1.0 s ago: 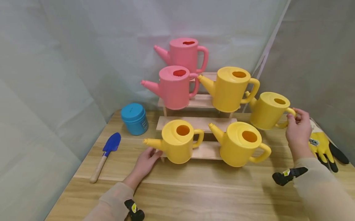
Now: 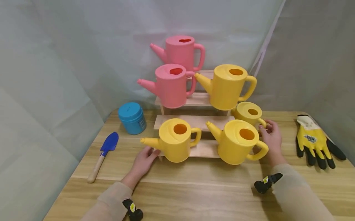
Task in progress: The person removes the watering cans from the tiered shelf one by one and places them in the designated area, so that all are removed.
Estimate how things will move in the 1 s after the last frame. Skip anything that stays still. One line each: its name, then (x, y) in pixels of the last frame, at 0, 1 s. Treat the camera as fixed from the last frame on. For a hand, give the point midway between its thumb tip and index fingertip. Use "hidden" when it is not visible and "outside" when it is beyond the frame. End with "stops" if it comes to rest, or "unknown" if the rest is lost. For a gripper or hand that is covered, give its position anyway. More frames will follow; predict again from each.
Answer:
right hand: (258, 123) (262, 67)

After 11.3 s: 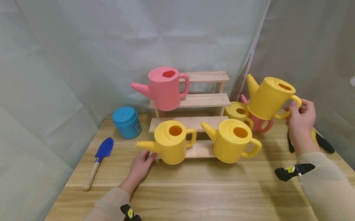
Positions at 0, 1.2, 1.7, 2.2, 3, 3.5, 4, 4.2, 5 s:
yellow watering can: (271, 98) (277, 128) (275, 135) (276, 137) (264, 142) (261, 143) stops
right hand: (290, 100) (298, 134) (295, 139) (295, 142) (280, 146) (274, 147) (271, 148) (269, 150) (274, 146)

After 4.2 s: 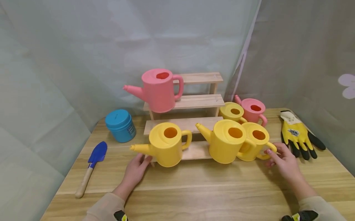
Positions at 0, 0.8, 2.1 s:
right hand: (264, 149) (268, 145) (189, 80)

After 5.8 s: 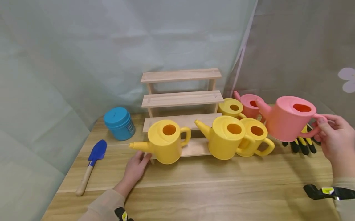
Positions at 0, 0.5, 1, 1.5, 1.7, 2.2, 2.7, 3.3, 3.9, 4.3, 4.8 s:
pink watering can: (290, 119) (278, 129) (272, 133) (274, 129) stops
yellow watering can: (226, 138) (226, 138) (226, 138) (226, 138) (226, 138) (226, 138) (226, 138) (228, 141) (247, 152) (250, 160) (249, 161)
right hand: (313, 117) (298, 132) (288, 140) (295, 133) (284, 128) (246, 130) (242, 138) (245, 140) (268, 148) (268, 156) (267, 158)

